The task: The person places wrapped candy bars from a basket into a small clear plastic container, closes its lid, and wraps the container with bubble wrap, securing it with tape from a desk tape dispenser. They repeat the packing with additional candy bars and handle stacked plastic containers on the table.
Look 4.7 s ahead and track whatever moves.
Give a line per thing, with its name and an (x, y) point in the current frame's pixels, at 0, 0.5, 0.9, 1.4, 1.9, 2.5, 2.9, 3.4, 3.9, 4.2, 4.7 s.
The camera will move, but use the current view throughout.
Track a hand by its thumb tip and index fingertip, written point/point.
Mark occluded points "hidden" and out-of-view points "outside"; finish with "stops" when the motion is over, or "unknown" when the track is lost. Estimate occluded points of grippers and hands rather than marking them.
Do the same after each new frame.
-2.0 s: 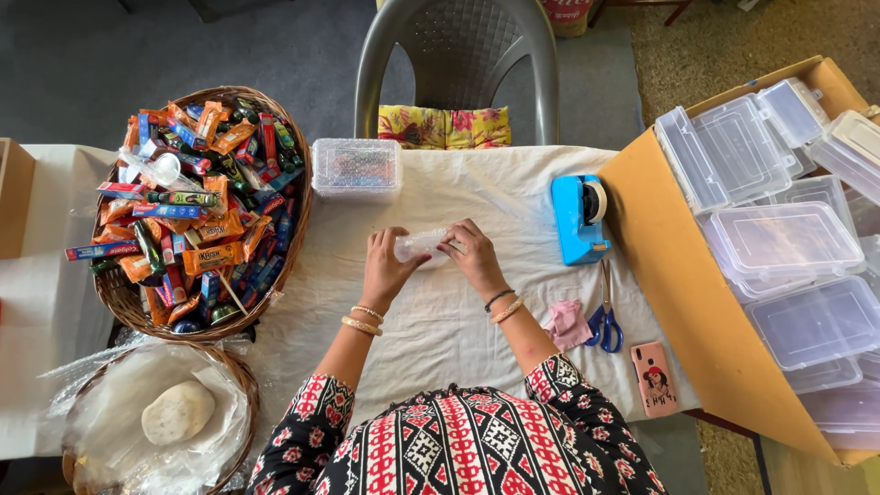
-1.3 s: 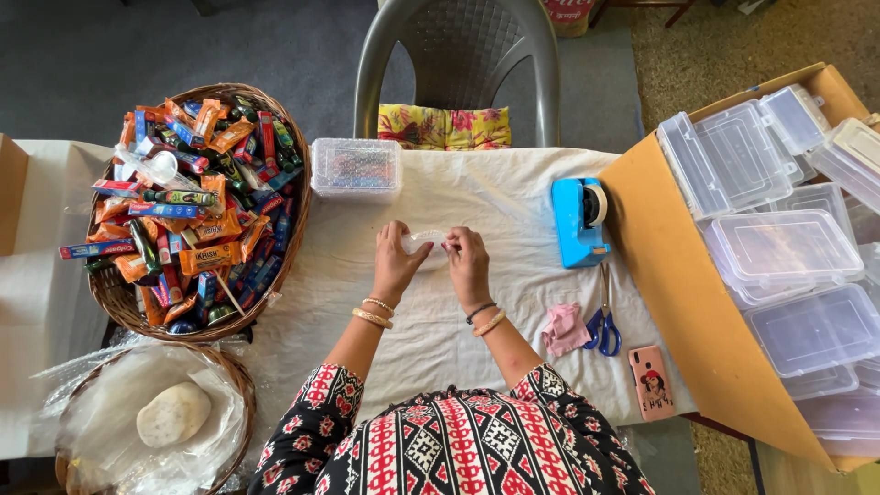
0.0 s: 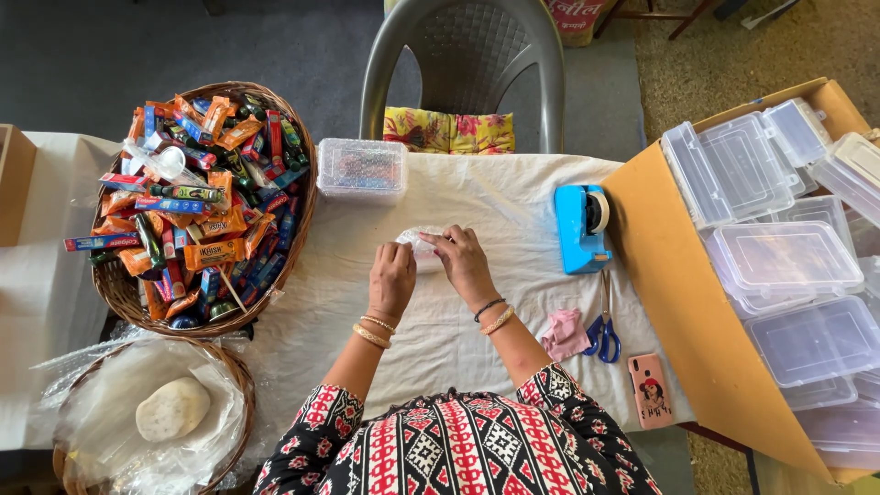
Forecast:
left hand: (412, 253)/(410, 245) (409, 266)/(418, 255) (406, 253)/(404, 237) (406, 247)/(407, 239) (406, 266)/(410, 254) (413, 275)/(410, 258) (402, 276)/(412, 257) (415, 285)/(429, 258) (415, 275)/(430, 252) (406, 269)/(426, 248) (405, 273)/(427, 250)
right hand: (437, 251)/(419, 234) (433, 252)/(436, 223) (432, 254)/(434, 227) (437, 243)/(438, 237) (443, 247)/(441, 246) (436, 273)/(436, 255) (435, 271)/(435, 256) (440, 280)/(433, 260) (438, 276)/(435, 252) (511, 251)/(518, 234) (595, 237)/(594, 239)

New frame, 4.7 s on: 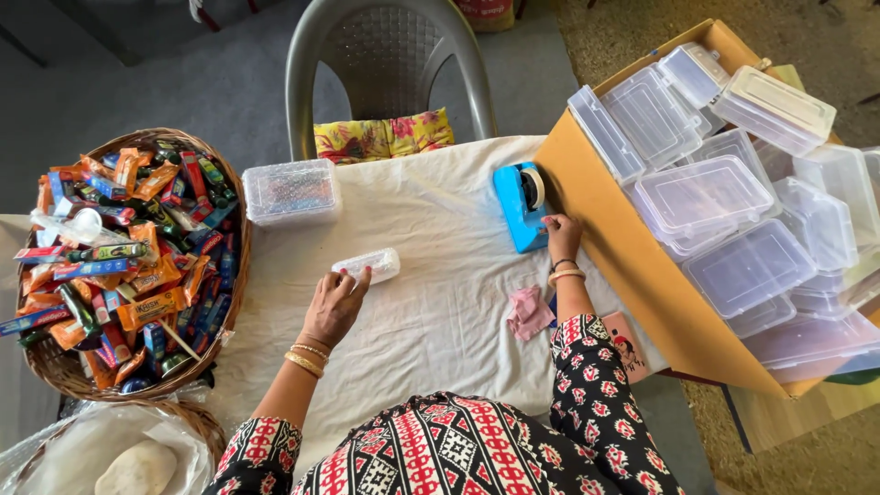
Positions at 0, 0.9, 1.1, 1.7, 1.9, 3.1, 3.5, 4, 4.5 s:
left hand: (353, 293)/(369, 267) (355, 297)/(364, 272) (357, 297)/(373, 263) (362, 298)/(379, 269) (362, 298)/(377, 271) (347, 292)/(346, 272) stops
right hand: (544, 216)/(544, 219) (545, 245)/(549, 244) (540, 243)/(540, 247) (390, 266)/(394, 269) (388, 267)/(395, 266) (395, 262)/(406, 255) (531, 234)/(536, 234) (540, 227)/(541, 227) (552, 230)/(556, 229)

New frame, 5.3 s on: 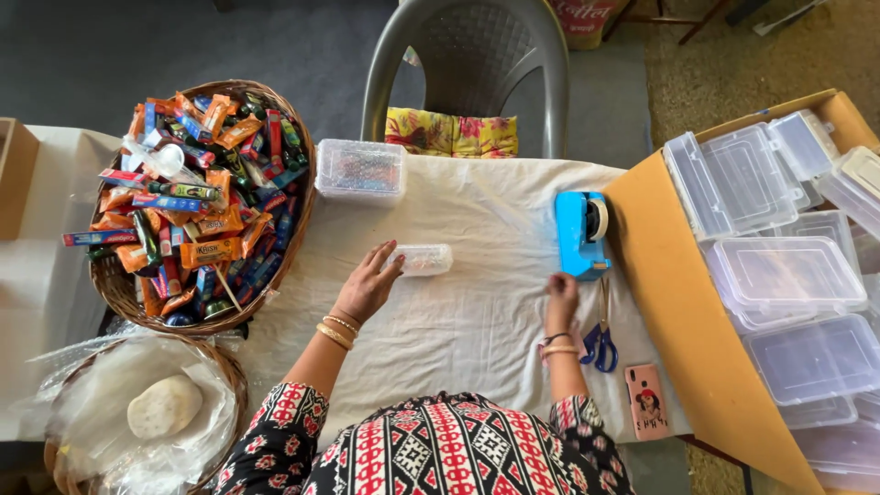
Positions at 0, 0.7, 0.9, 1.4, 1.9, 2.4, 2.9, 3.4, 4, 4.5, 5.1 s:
bubble-wrapped clear plastic container: (419, 260) (402, 259) (401, 259) (406, 258) (407, 257) (425, 278) (443, 285) (391, 205) (370, 158) (369, 159) (373, 165)
left hand: (399, 273)/(401, 257) (397, 273)/(397, 257) (398, 273)/(392, 261) (397, 275)/(398, 256) (398, 270)/(399, 252) (418, 299)/(418, 277) (402, 280)/(392, 262) (358, 218)/(347, 209) (344, 175)/(327, 173) (341, 177)/(328, 175) (344, 192)/(334, 210)
right hand: (551, 276)/(554, 274) (404, 258)/(410, 255) (401, 257)/(410, 249) (402, 262)/(418, 243) (409, 256)/(418, 239) (467, 276)/(471, 269) (480, 290)/(473, 276) (438, 218)/(441, 201) (411, 168)/(415, 158) (408, 172)/(415, 158) (397, 168)/(415, 145)

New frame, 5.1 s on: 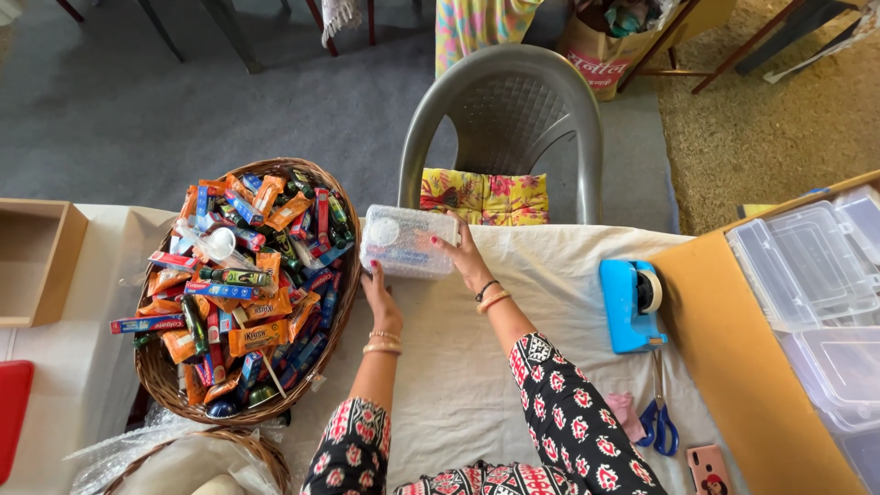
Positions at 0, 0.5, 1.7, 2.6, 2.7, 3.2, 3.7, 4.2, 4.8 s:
pink cloth: (624, 415) (624, 415) (624, 415) (624, 415) (624, 415) (624, 415) (604, 409) (571, 403) (516, 402)
blue and red wrapped bar: (220, 290) (220, 290) (220, 290) (220, 290) (220, 290) (220, 290) (220, 290) (220, 290) (282, 325)
left hand: (376, 262)/(362, 274) (367, 281)/(364, 274) (398, 228)/(359, 207) (389, 223)/(359, 209) (387, 224)/(357, 209) (420, 413)/(402, 381) (311, 355)/(295, 338) (274, 308)/(247, 305) (298, 312)/(281, 308)
right hand: (434, 240)/(449, 211) (436, 243)/(445, 216) (427, 243)/(442, 214) (438, 230)/(457, 201) (441, 230)/(458, 201) (478, 379)/(480, 348) (583, 399)/(597, 379) (588, 384)/(586, 371) (524, 385)/(524, 365)

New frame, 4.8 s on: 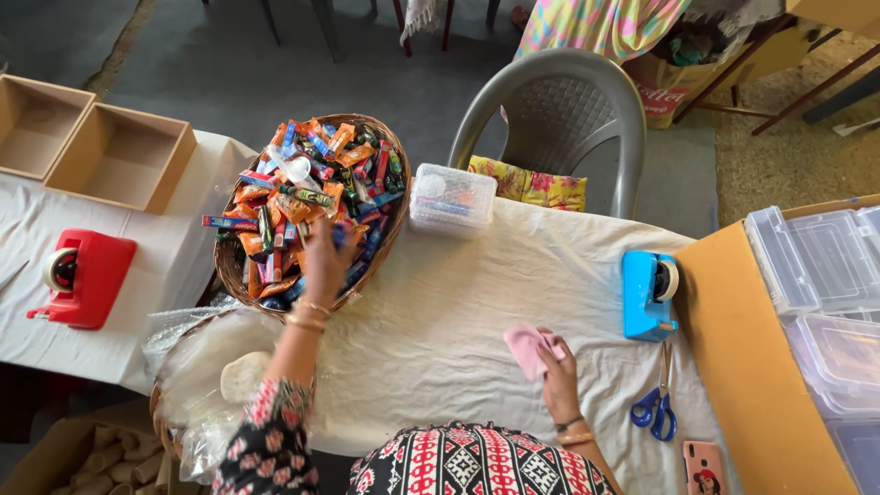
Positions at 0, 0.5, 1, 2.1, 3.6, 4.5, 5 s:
pink cloth: (529, 349) (446, 322) (456, 324) (522, 365) (462, 312) (519, 373) (521, 371)
blue and red wrapped bar: (338, 238) (434, 308) (454, 336) (424, 309) stops
orange wrapped bar: (315, 251) (315, 251) (315, 251) hidden (459, 317) (397, 303) (397, 303)
dark green wrapped bar: (307, 195) (307, 195) (307, 195) (307, 195) (307, 195) (307, 195) (375, 264)
left hand: (352, 231)/(339, 225) (413, 304)/(444, 300) (450, 311)/(445, 299) (339, 255)/(333, 236) (467, 322)/(464, 324) (341, 231)/(341, 217) (318, 216)/(318, 205)
right hand: (538, 349)/(541, 332) (450, 356)/(435, 328) (463, 308)/(448, 304) (527, 364)/(529, 348) (473, 319)/(461, 307) (526, 369)/(519, 359) (529, 367)/(521, 358)

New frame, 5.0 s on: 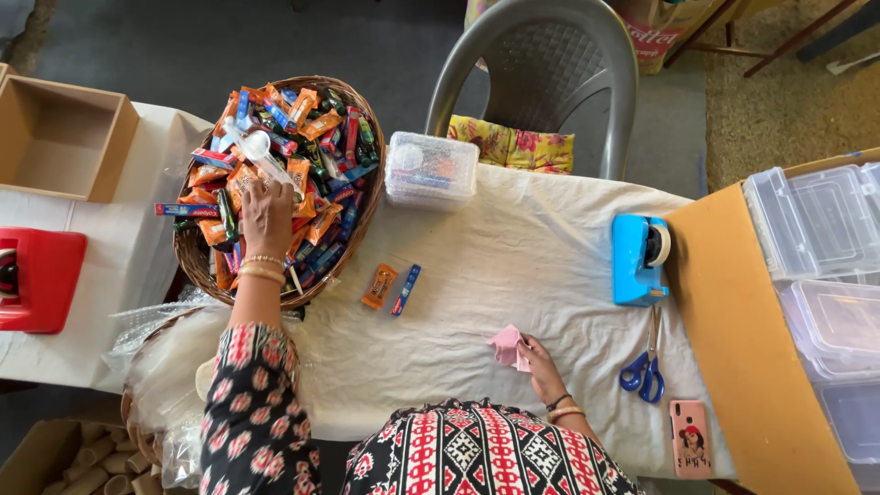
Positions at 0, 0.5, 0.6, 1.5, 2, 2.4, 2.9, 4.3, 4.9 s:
pink cloth: (512, 346) (442, 310) (443, 324) (516, 348) (514, 350) (514, 353) (515, 354) (509, 351) (612, 361)
dark green wrapped bar: (353, 253) (432, 322) (434, 330) (400, 292) stops
small yellow-white wrapped item: hidden hidden hidden hidden hidden hidden hidden (370, 296) (320, 268)
left hand: (288, 202)/(287, 189) (442, 317)/(442, 314) (442, 324)/(442, 321) (378, 300)/(373, 294) (302, 301)/(285, 286) (304, 306)/(302, 281) (305, 308)/(299, 284) (373, 298)/(365, 284) (358, 278)/(344, 253)
right hand: (519, 342)/(511, 333) (436, 332)/(438, 300) (437, 339)/(438, 313) (518, 343)/(515, 335) (514, 348)/(513, 338) (521, 343)/(513, 339) (529, 342)/(518, 338) (522, 344)/(510, 341) (559, 387)/(577, 364)

